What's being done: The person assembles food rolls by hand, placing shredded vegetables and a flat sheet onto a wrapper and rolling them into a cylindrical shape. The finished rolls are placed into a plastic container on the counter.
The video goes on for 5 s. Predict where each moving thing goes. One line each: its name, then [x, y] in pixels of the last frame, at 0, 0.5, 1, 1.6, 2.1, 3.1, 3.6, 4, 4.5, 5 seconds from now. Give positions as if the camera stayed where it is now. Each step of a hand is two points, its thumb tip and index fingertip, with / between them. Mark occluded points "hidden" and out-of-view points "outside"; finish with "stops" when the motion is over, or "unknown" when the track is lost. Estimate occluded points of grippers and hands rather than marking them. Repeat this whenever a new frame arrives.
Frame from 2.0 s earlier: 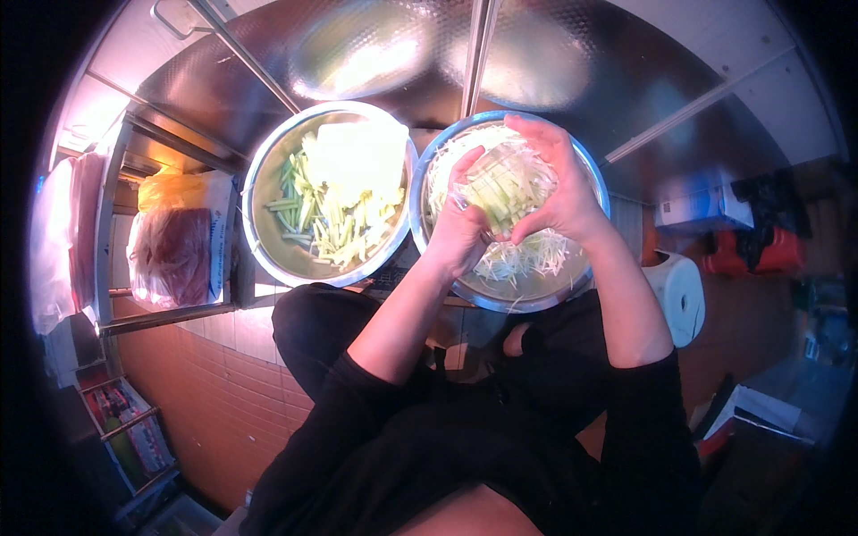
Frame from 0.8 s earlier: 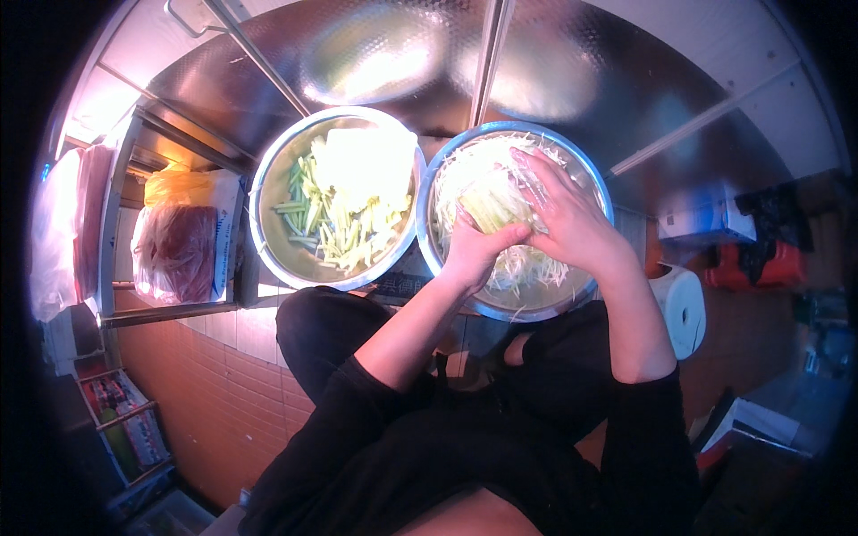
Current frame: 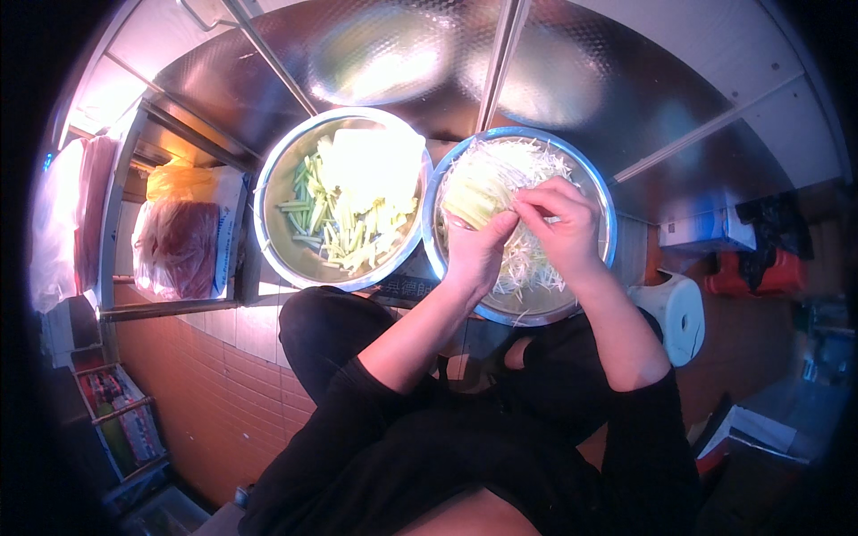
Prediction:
clear plastic clamshell box: [481, 190] [457, 180] [505, 201] [485, 185] [469, 176] [511, 208] [496, 211] [506, 221] [491, 200] [487, 189]
left hand: [509, 214]/[485, 174] [491, 195]/[466, 166] [531, 236]/[517, 187] [503, 212]/[490, 174] [453, 200]/[468, 167] [540, 238]/[514, 188] [504, 225]/[504, 202] [510, 244]/[513, 216] [501, 219]/[496, 190] [483, 201]/[479, 177]
right hand: [521, 208]/[520, 192] [540, 201]/[542, 195] [546, 172]/[540, 156] [534, 211]/[532, 184] [556, 210]/[558, 198] [535, 180]/[533, 151] [531, 192]/[517, 178] [534, 216]/[528, 211] [547, 227]/[544, 220] [497, 220]/[530, 182]

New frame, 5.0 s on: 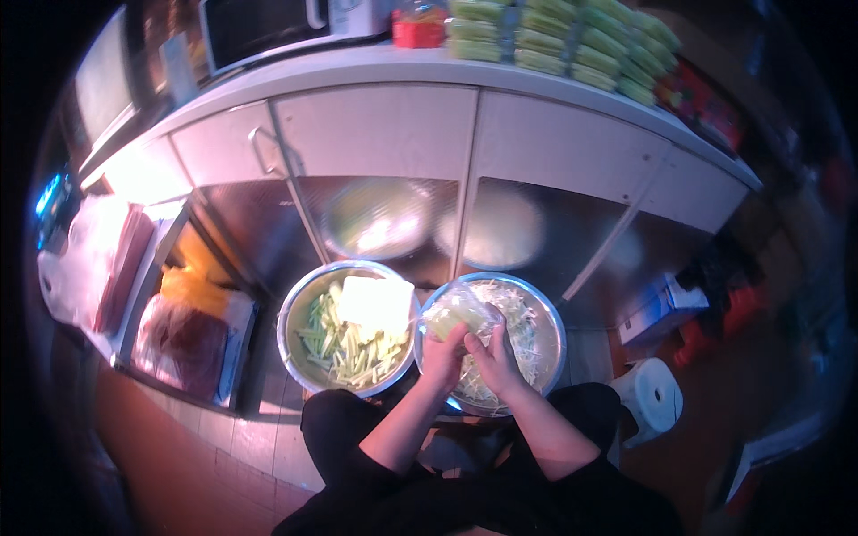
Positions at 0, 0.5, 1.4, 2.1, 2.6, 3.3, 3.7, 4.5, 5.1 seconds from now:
clear plastic clamshell box: [459, 315] [399, 25] [366, 58] hidden hidden hidden hidden hidden hidden
clear plastic clamshell box: hidden hidden hidden hidden hidden hidden hidden [306, 297] [338, 290]
stack of empty clear plastic boxes: [377, 303] [377, 303] [380, 303] [383, 302] [378, 303] [375, 307] [357, 288] [360, 247] [365, 333]
left hand: [457, 323]/[452, 309] [504, 339]/[508, 354] [482, 375]/[480, 377] [515, 364]/[513, 368] [489, 349]/[491, 353] [467, 345]/[467, 349] [371, 291]/[384, 286] [337, 305]/[319, 282] [353, 304]/[342, 279]
right hand: [467, 334]/[487, 307] [414, 8]/outside [305, 181]/[308, 169] [414, 313]/[414, 311] [407, 308]/[402, 307] [406, 317]/[402, 316] [405, 295]/[402, 292] [398, 268]/[403, 267] [472, 357]/[519, 326]

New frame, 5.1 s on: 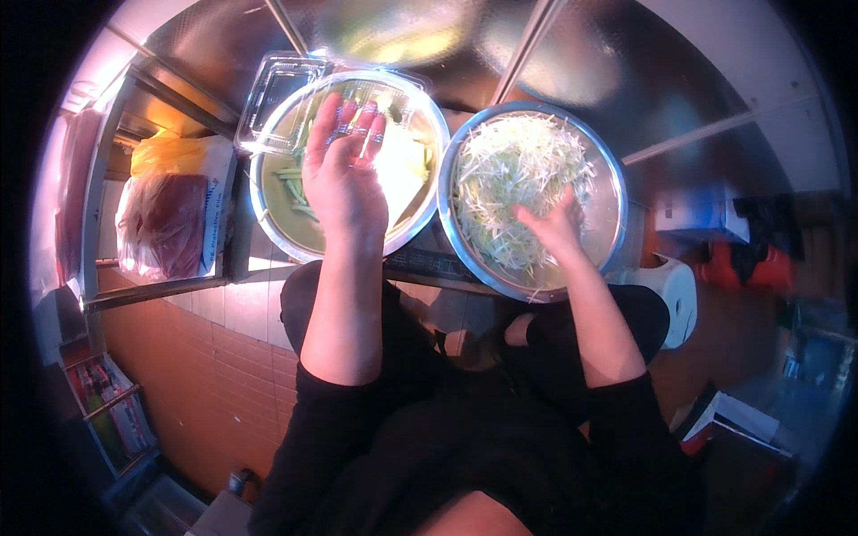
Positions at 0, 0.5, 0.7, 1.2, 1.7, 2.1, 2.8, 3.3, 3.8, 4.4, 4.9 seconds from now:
clear plastic clamshell box: [328, 114] [367, 119] [384, 119] [424, 136] [496, 168] [502, 177] [511, 177] [499, 173] [513, 174] [511, 178] [512, 183]
handful of white shredded vegetables: hidden [529, 202] [553, 219] [550, 215] [570, 168] [524, 177] [522, 184] [508, 177] [523, 178] [523, 180] [524, 191]
left hand: [352, 134]/[336, 96] [392, 139]/[384, 102] [396, 140]/[391, 104] [455, 153]/[439, 123] [507, 198]/[492, 157] [489, 190]/[487, 165] [512, 198]/[505, 159] [484, 184]/[491, 164] [499, 193]/[501, 162] [507, 205]/[513, 178] [511, 211]/[518, 180]
right hand: [509, 210]/[572, 182] [514, 202]/[529, 182] [545, 243]/[560, 190] [554, 231]/[562, 197] [550, 198]/[559, 173] [528, 212]/[547, 158] [553, 186]/[568, 176] [542, 201]/[549, 189] [553, 167]/[556, 140] [515, 189]/[538, 152] [524, 169]/[526, 164]

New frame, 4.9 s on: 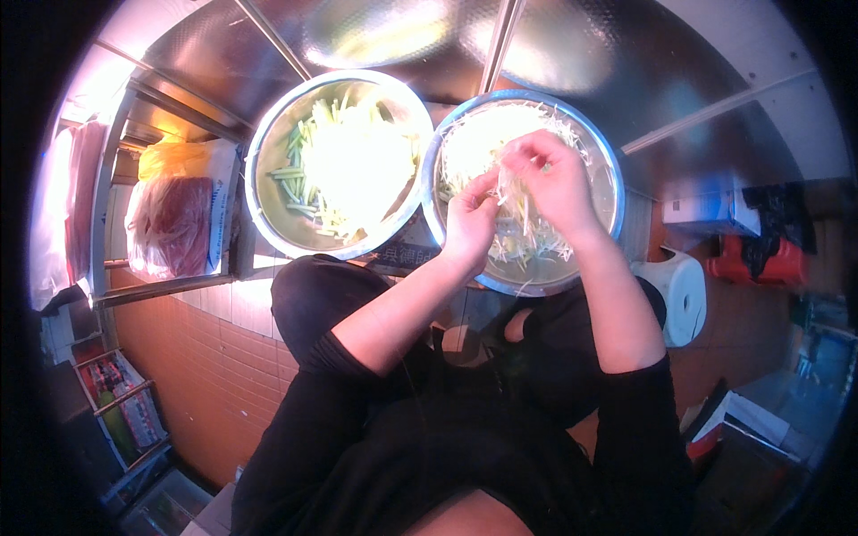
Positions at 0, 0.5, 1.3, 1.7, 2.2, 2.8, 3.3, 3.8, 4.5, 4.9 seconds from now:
clear plastic clamshell box: [499, 174] [500, 171] [499, 169] [504, 175] [509, 173] [525, 181] hidden hidden [493, 178] [503, 182]
handful of white shredded vegetables: [509, 182] [508, 176] [504, 169] [513, 179] [517, 176] [534, 184] hidden hidden hidden hidden
handful of cucumber sticks: hidden hidden hidden hidden hidden hidden hidden [391, 97] [491, 181] [495, 186]
left hand: [499, 203]/[505, 171] [493, 193]/[495, 161] [491, 196]/[492, 163] [492, 195]/[488, 156] [497, 196]/[492, 159] [519, 209]/[515, 168] [549, 219]/[556, 202] [549, 210]/[555, 188] [457, 157]/[493, 144] [459, 153]/[496, 144]
right hand: [504, 159]/[508, 153] [520, 180]/[531, 155] [489, 179]/[518, 129] [605, 139]/[588, 113] [552, 133]/[531, 129] [534, 114]/[528, 102] [382, 120]/[388, 117] [379, 106]/[383, 97] [482, 200]/[507, 149] [479, 208]/[525, 131]

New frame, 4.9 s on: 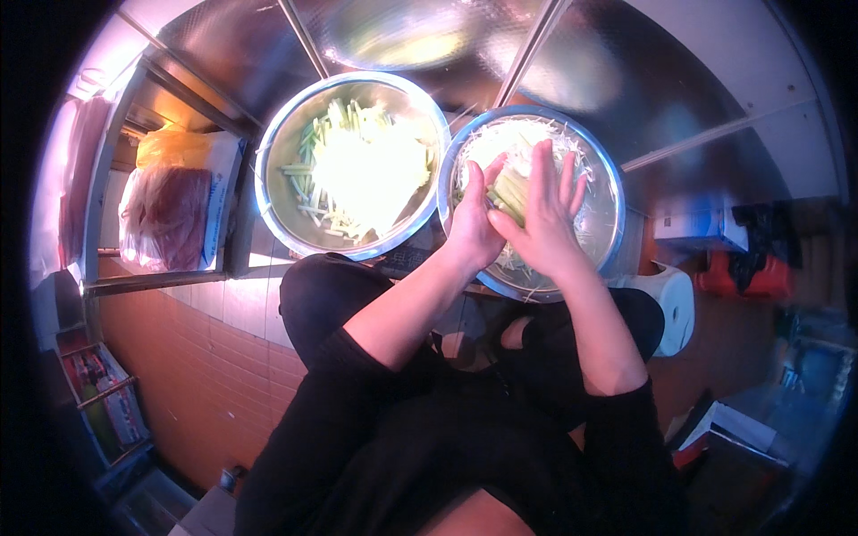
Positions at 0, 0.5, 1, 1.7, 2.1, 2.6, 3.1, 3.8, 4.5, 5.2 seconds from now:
clear plastic clamshell box: [515, 192] [520, 199] [532, 187] [528, 183] [521, 178] [521, 178] [521, 178] [521, 182] [515, 179] [509, 172]
handful of cucumber sticks: [508, 196] [506, 205] [516, 195] [513, 194] [510, 189] [510, 190] [511, 189] [512, 197] [502, 199] [494, 184]
left hand: [476, 162]/[508, 156] [515, 185]/[510, 164] [518, 198]/[504, 138] [467, 165]/[506, 137] [464, 156]/[503, 136] [475, 162]/[505, 139] [477, 160]/[513, 147] [482, 167]/[513, 155] [506, 189]/[507, 160] [526, 199]/[516, 160]
right hand: [492, 215]/[541, 145] [517, 258]/[529, 164] [535, 242]/[571, 143] [547, 226]/[577, 167] [545, 215]/[545, 204] [542, 218]/[541, 203] [541, 214]/[547, 207] [564, 169]/[569, 161] [538, 227]/[543, 139] [529, 191]/[525, 158]

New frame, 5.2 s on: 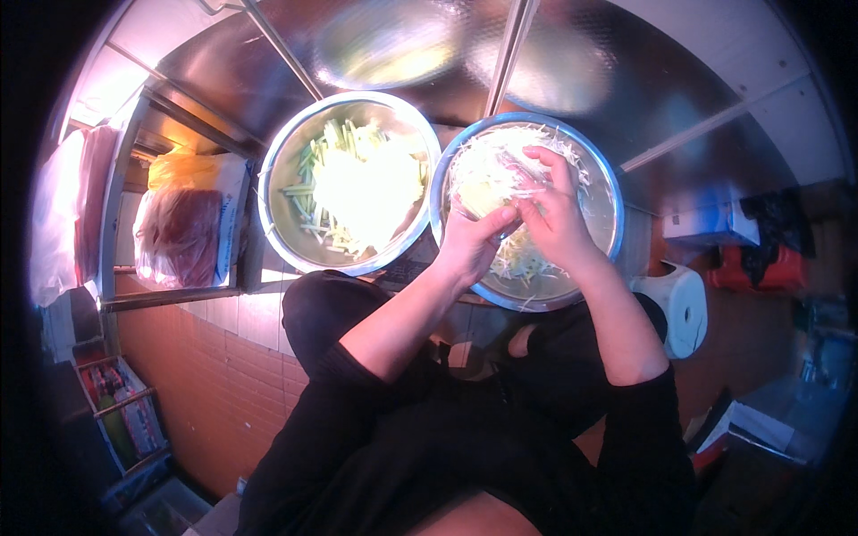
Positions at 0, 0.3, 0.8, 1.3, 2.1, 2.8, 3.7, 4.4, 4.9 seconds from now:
clear plastic clamshell box: [496, 184] [493, 179] [490, 178] [495, 178] [497, 182] [498, 180] [494, 201] [501, 189] [503, 191]
left hand: [512, 210]/[503, 171] [505, 205]/[495, 167] [507, 206]/[500, 166] [499, 211]/[510, 173] [493, 212]/[512, 169] [523, 215]/[523, 172] [503, 196]/[506, 176] [498, 209]/[504, 172] [524, 217]/[512, 167]
right hand: [518, 201]/[511, 168] [536, 199]/[543, 157] [542, 198]/[539, 177] [560, 182]/[558, 164] [548, 209]/[554, 155] [543, 199]/[528, 142] [529, 198]/[523, 149] [538, 214]/[532, 150] [533, 215]/[517, 187]

